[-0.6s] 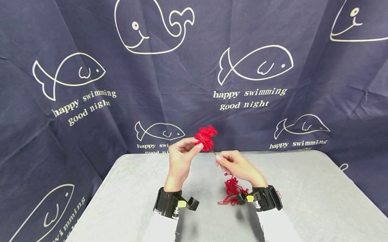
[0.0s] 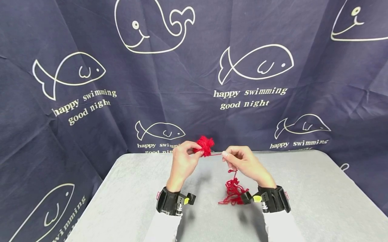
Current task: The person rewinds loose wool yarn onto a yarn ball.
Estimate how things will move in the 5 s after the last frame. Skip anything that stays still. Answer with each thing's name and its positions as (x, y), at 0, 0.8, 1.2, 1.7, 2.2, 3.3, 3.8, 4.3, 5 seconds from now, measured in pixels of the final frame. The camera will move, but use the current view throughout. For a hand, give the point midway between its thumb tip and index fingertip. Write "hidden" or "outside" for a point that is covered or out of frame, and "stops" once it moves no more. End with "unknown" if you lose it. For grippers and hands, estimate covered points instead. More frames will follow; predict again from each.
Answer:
red yarn ball: (205, 146) (221, 158) (204, 141) (212, 164) (226, 168) (216, 166) (228, 176) (223, 161) (204, 139)
left hand: (200, 151) (212, 163) (199, 147) (207, 167) (215, 172) (210, 170) (219, 179) (215, 166) (198, 144)
right hand: (223, 161) (224, 160) (216, 166) (223, 161) (224, 161) (228, 157) (231, 153) (229, 153) (216, 159)

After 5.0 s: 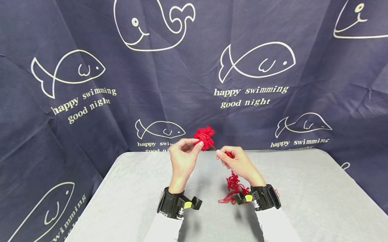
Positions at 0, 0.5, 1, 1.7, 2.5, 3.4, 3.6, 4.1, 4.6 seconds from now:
red yarn ball: (204, 138) (196, 135) (198, 138) (197, 139) (188, 135) (202, 140) (200, 139) (198, 141) (213, 158)
left hand: (199, 143) (193, 141) (193, 139) (192, 140) (182, 137) (196, 139) (195, 139) (196, 141) (212, 158)
right hand: (216, 158) (209, 166) (209, 166) (213, 164) (249, 175) (209, 160) (210, 163) (215, 167) (227, 159)

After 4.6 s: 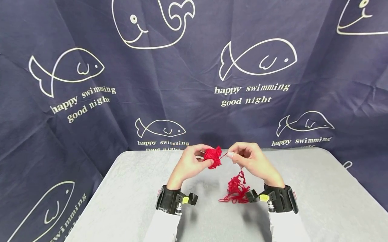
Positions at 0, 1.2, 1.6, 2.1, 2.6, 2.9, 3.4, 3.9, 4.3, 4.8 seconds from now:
red yarn ball: (213, 157) (201, 137) (210, 158) (221, 166) (201, 137) (204, 146) (207, 168) (212, 181) (205, 143) (198, 138)
left hand: (212, 157) (197, 137) (209, 159) (217, 166) (197, 139) (201, 148) (205, 170) (209, 181) (198, 145) (195, 139)
right hand: (227, 158) (215, 166) (226, 156) (225, 156) (214, 165) (217, 163) (230, 153) (232, 145) (226, 151) (219, 167)

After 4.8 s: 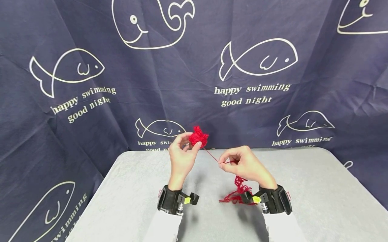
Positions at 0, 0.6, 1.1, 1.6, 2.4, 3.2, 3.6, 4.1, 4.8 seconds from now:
red yarn ball: (198, 138) (220, 174) (216, 153) (203, 141) (222, 173) (204, 142) (214, 166) (219, 163) (203, 140)
left hand: (195, 139) (218, 174) (210, 155) (198, 142) (218, 173) (201, 145) (212, 168) (214, 164) (200, 143)
right hand: (219, 167) (231, 147) (224, 152) (219, 166) (227, 149) (217, 165) (224, 151) (226, 150) (218, 165)

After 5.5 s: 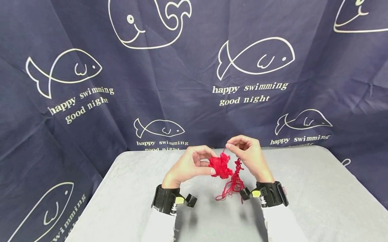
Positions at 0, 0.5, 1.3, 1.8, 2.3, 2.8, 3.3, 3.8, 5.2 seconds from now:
red yarn ball: (220, 166) (202, 138) (216, 176) (213, 154) (197, 136) (206, 153) (217, 176) (218, 172) (191, 135)
left hand: (215, 167) (196, 140) (213, 176) (207, 156) (193, 139) (203, 155) (212, 176) (213, 174) (185, 139)
right hand: (226, 146) (215, 162) (228, 144) (223, 148) (216, 166) (221, 156) (232, 142) (232, 141) (214, 156)

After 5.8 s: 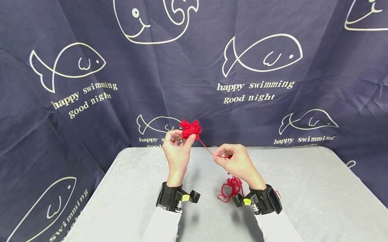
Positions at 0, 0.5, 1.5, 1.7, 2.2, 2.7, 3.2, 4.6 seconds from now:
red yarn ball: (191, 130) (201, 135) (219, 162) (225, 175) (224, 170) (195, 127) (196, 134) (198, 129)
left hand: (186, 134) (197, 140) (217, 161) (222, 174) (219, 169) (191, 133) (191, 138) (191, 134)
right hand: (213, 158) (217, 156) (232, 147) (235, 144) (236, 140) (224, 153) (231, 152) (222, 161)

